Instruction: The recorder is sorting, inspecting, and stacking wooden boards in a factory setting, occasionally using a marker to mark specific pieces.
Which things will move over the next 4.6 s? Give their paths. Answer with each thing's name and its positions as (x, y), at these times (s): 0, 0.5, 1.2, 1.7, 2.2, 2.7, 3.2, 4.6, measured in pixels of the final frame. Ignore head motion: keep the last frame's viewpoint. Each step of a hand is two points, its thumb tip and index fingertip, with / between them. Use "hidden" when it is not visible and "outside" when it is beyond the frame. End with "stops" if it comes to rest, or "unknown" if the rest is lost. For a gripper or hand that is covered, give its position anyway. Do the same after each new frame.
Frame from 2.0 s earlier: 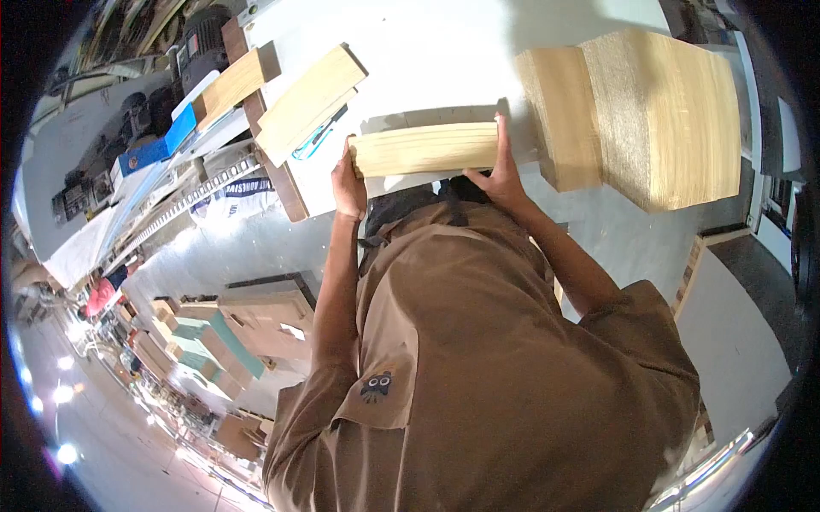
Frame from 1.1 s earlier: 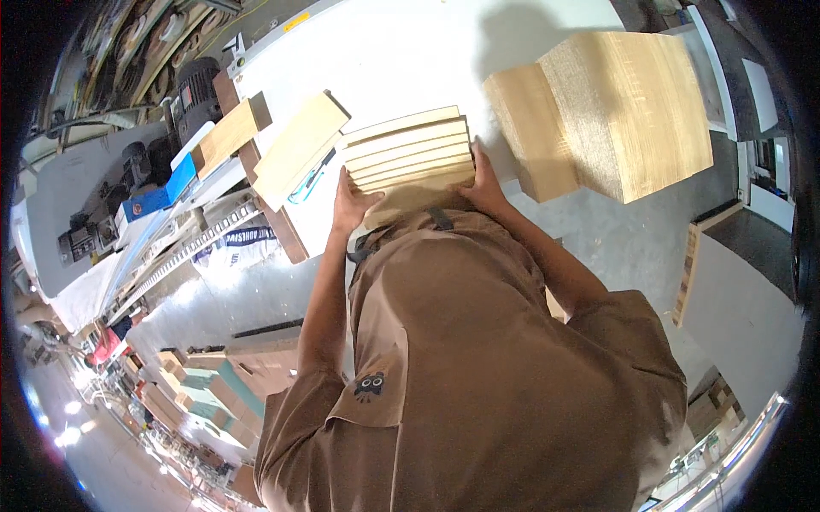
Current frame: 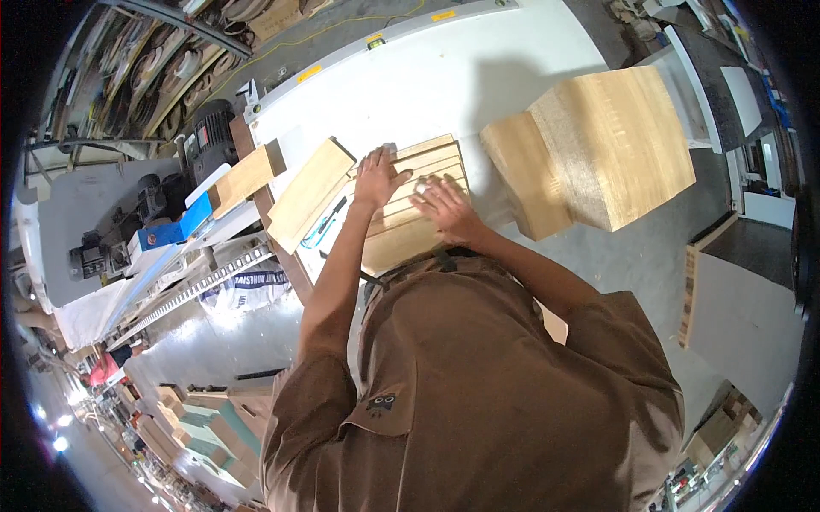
thick stack of wooden boards: (413, 198) (409, 194) (425, 204) (417, 216) (417, 220) (421, 218) (425, 221) (508, 185)
left hand: (411, 173)/(386, 145) (416, 169)/(396, 148) (405, 209)/(397, 192) (397, 248)/(367, 210) (369, 245)/(350, 223) (364, 247)/(359, 223) (392, 262)/(357, 225) (466, 155)/(452, 154)
right hand: (430, 226)/(413, 192) (413, 248)/(398, 219) (419, 226)/(405, 213) (444, 223)/(451, 176) (460, 223)/(466, 172) (460, 223)/(475, 176) (476, 222)/(476, 172) (532, 244)/(532, 232)

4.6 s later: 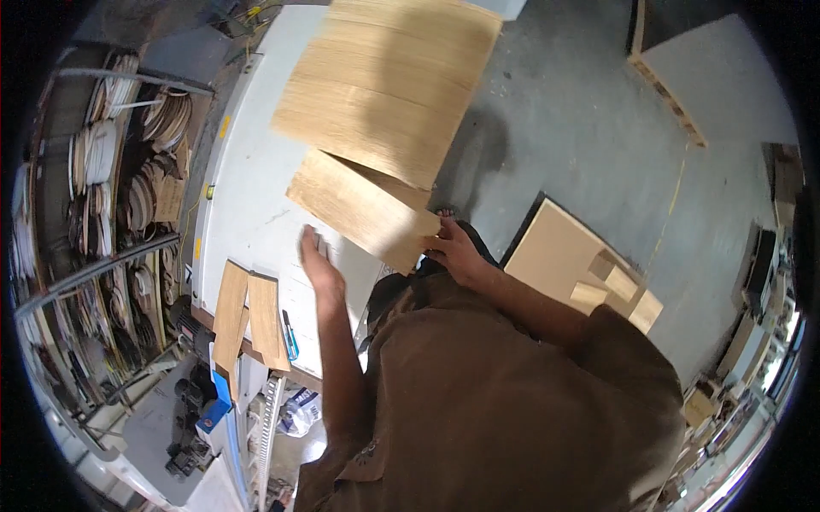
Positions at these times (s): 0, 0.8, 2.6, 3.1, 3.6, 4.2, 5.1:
thick stack of wooden boards: (363, 209) (346, 197) (369, 176) stops
pair of light wooden boards: (231, 307) (231, 307) (231, 307) (231, 307) (256, 239) (253, 272) (265, 280)
left hand: (305, 227)/(308, 225) (336, 206)/(342, 195) (322, 160)/(320, 154) (301, 192)/(282, 190) (267, 255)/(234, 242) (254, 311)/(224, 285) (257, 304)/(241, 296)
right hand: (423, 238)/(424, 220) (391, 233)/(397, 221) (440, 210)/(433, 194) (487, 158)/(486, 175) (517, 281)/(527, 277) (486, 281)/(498, 269) (449, 285)/(449, 273)

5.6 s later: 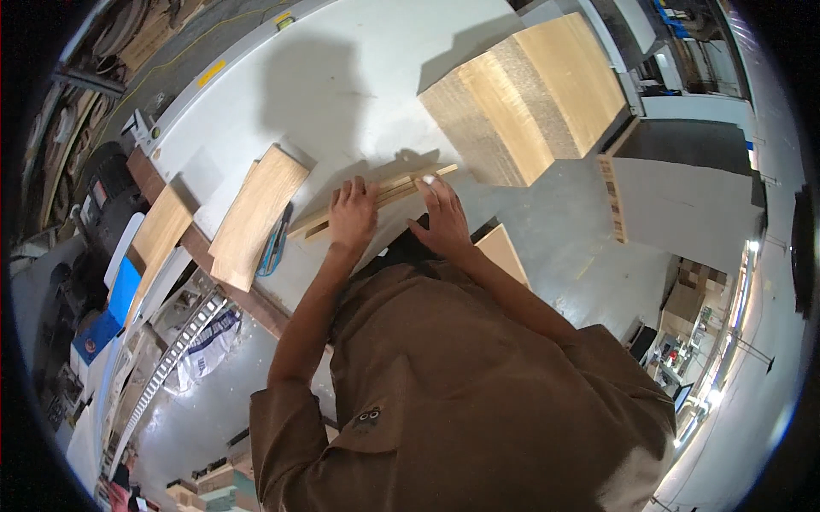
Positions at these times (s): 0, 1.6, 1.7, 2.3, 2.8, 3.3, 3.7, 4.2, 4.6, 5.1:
pair of light wooden boards: (382, 197) (376, 201) (375, 202) (374, 200) (375, 201) (403, 185) (382, 197) (382, 198) (407, 205) (524, 136)
light wooden board: (159, 230) (216, 164) (217, 159) (254, 218) stops
light wooden board: hidden (151, 244) (151, 244) (159, 234) (281, 124) (382, 184) (378, 190) (379, 190) hidden hidden
left hand: (371, 207)/(368, 189) (225, 192)/(205, 149) (227, 191)/(206, 147) (188, 253)/(144, 214) (295, 159)/(260, 113) (374, 182)/(369, 176) (335, 238)/(302, 208) (330, 225)/(314, 206) (322, 188)/(314, 173) (435, 81)/(412, 70)
right hand: (411, 221)/(420, 183) (384, 204)/(377, 189) (385, 204)/(377, 189) (386, 205)/(379, 186) (382, 208)/(376, 172) (377, 208)/(384, 156) (420, 195)/(436, 145) (428, 179)/(431, 158) (449, 217)/(448, 205) (517, 194)/(508, 184)

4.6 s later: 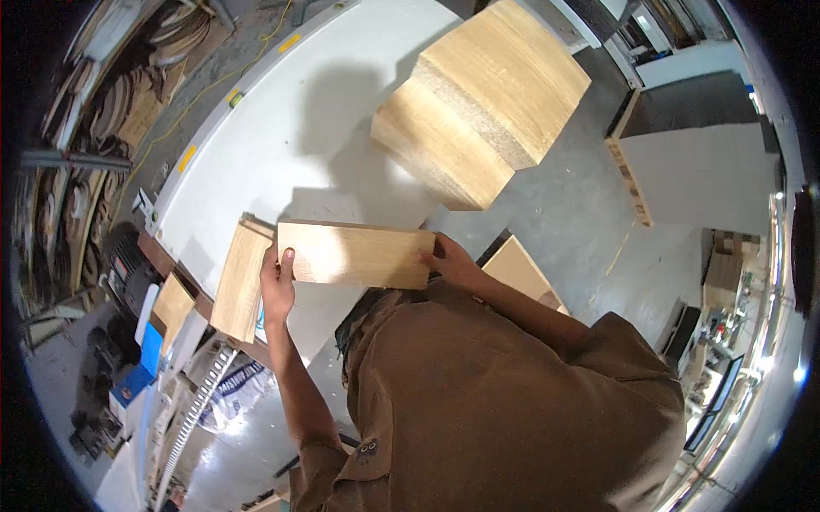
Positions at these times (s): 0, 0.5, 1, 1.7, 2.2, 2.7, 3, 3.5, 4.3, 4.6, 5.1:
pair of light wooden boards: (356, 256) (462, 159) (471, 133) (456, 142) stops
small stack of wooden boards: (243, 279) (243, 279) (243, 279) (243, 279) (236, 287) (252, 267) (245, 271) (348, 231) (356, 223) (335, 223) (332, 224)
left hand: (289, 248)/(284, 234) (364, 125)/(346, 118) (455, 166)/(410, 167) (405, 99)/(376, 116) (246, 240)/(234, 242) (261, 261)/(249, 258) (265, 257)/(245, 244) (355, 221)/(341, 209) (363, 240)/(333, 224) (346, 239)/(321, 224) (343, 243)/(307, 233)
right hand: (417, 253)/(421, 238) (481, 218)/(474, 207) (497, 203)/(488, 186) (503, 175)/(482, 176) (487, 231)/(483, 236) (435, 223)/(435, 214) (420, 222)/(416, 208) (425, 225)/(423, 210) (376, 222)/(362, 203) (359, 219)/(345, 190) (351, 228)/(345, 206)

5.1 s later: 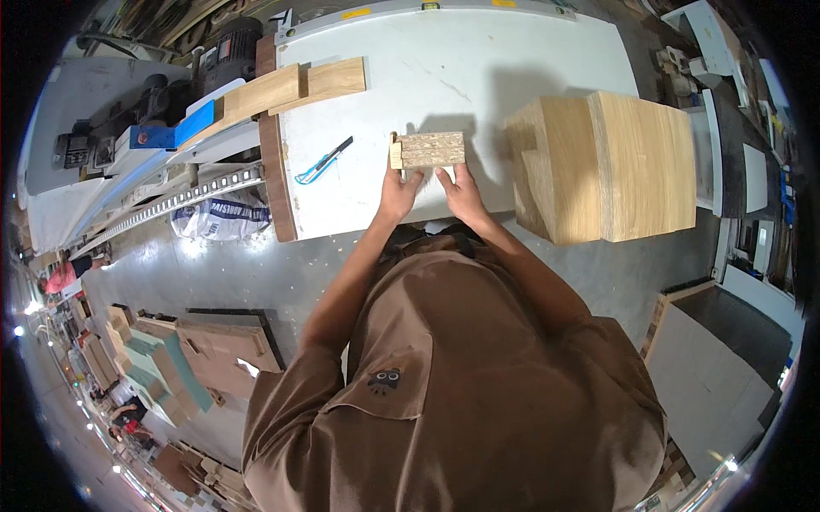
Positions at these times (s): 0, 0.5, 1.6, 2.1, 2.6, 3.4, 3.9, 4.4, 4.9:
small stack of wooden boards: (429, 150) (431, 149) (418, 150) (419, 152) (413, 147) (419, 149) (419, 148) (415, 139) (413, 144)
blue utility knife: (323, 161) (323, 161) (325, 174) (408, 200) (398, 197) (370, 194) (364, 174) (369, 152) (353, 102)
left hand: (420, 173)/(401, 143) (414, 168)/(403, 144) (326, 197)/(313, 187) (409, 214)/(396, 193) (402, 212)/(385, 176) (385, 204)/(381, 170) (381, 184)/(381, 153) (382, 166)/(381, 135) (351, 116)/(346, 100)
right hand: (438, 168)/(446, 149) (441, 168)/(456, 140) (412, 173)/(420, 137) (424, 174)/(432, 135) (428, 149)/(418, 134) (412, 171)/(421, 137) (413, 173)/(420, 135) (412, 162)/(421, 126) (411, 164)/(419, 128)

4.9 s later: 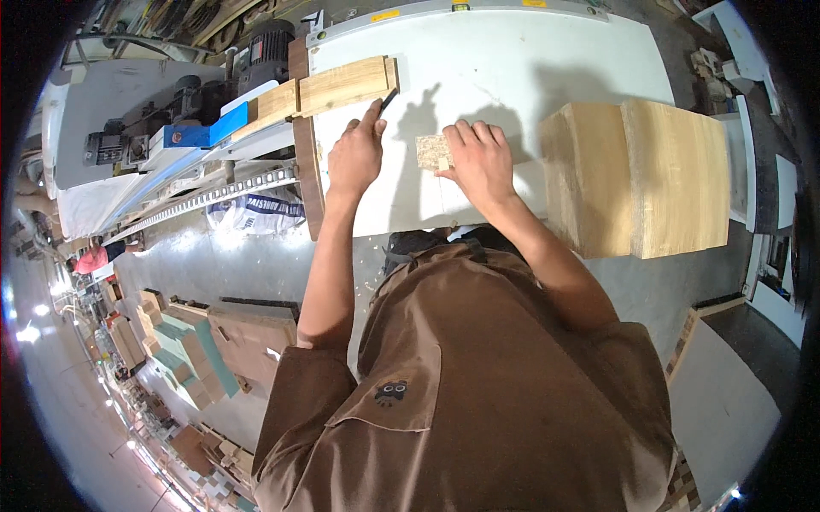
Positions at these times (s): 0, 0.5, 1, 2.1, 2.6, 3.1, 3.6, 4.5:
small stack of wooden boards: (441, 151) (443, 148) (450, 147) (449, 146) (449, 148) (454, 152) (454, 154) (483, 177)
blue utility knife: (382, 108) (388, 125) (399, 171) (381, 141) (402, 162) (404, 146) (381, 165) (362, 171)
left hand: (381, 121)/(376, 105) (409, 124)/(398, 119) (415, 181)/(404, 155) (392, 150)/(379, 136) (416, 166)/(409, 167) (424, 136)/(431, 138) (396, 156)/(394, 158) (428, 184)/(432, 157)
right hand: (441, 170)/(449, 133) (443, 170)/(451, 134) (447, 169)/(455, 132) (445, 166)/(455, 131) (446, 168)/(457, 131) (450, 172)/(460, 134) (450, 176)/(462, 135) (484, 195)/(531, 171)

